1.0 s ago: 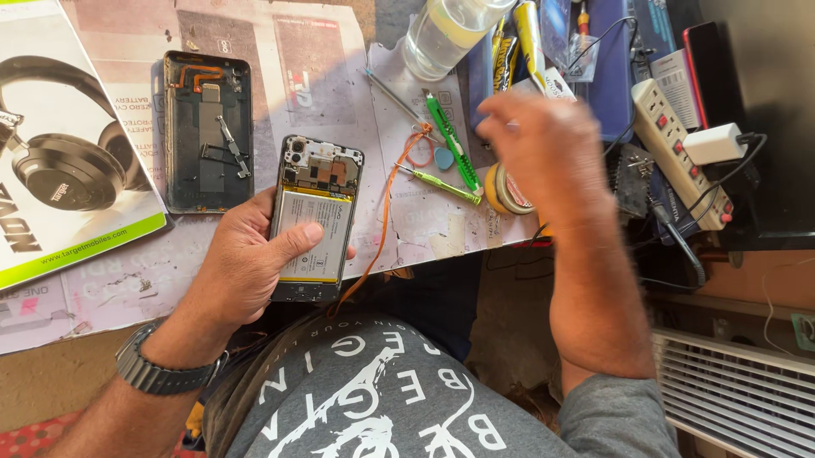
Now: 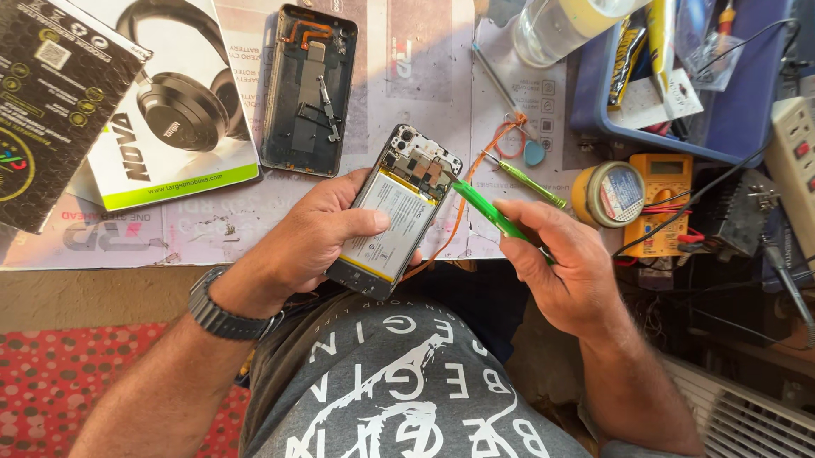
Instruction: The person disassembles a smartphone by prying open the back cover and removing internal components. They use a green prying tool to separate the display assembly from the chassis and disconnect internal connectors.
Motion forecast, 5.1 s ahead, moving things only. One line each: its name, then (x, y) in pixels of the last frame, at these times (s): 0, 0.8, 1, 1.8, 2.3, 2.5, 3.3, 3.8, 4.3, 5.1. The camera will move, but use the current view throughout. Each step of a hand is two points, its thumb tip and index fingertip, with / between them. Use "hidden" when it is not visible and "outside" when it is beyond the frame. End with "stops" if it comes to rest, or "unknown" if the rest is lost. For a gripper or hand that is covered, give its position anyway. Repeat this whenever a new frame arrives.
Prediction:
green utility knife: (498, 219) (492, 237) stops
left hand: (387, 221)/(417, 189) (388, 231)/(416, 206) stops
right hand: (505, 242)/(501, 207) (500, 255)/(506, 231) (500, 254)/(504, 230) (515, 250)/(512, 225) (507, 258)/(504, 232) stops

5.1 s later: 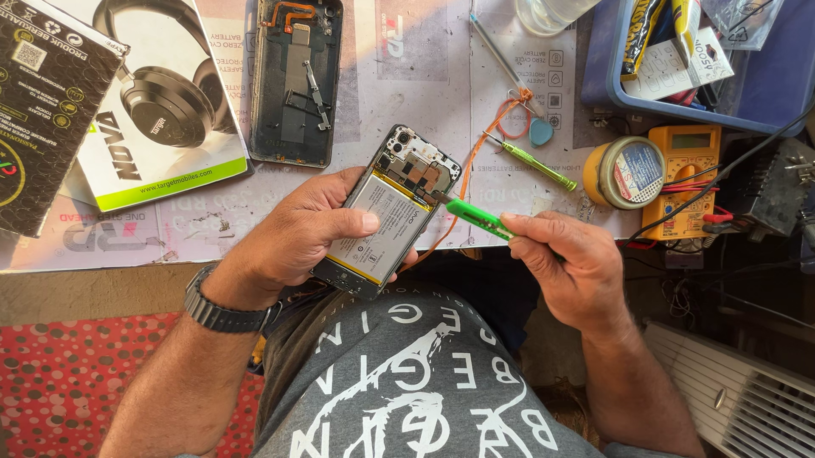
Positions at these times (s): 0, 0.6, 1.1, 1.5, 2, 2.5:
green utility knife: (497, 226) (478, 215) (466, 211) (459, 211) (466, 211) (471, 213)
right hand: (509, 246)/(505, 218) (492, 234)/(493, 209) (477, 230)/(480, 205) (468, 232)/(470, 208) (476, 229)/(476, 200) (490, 225)/(482, 202)

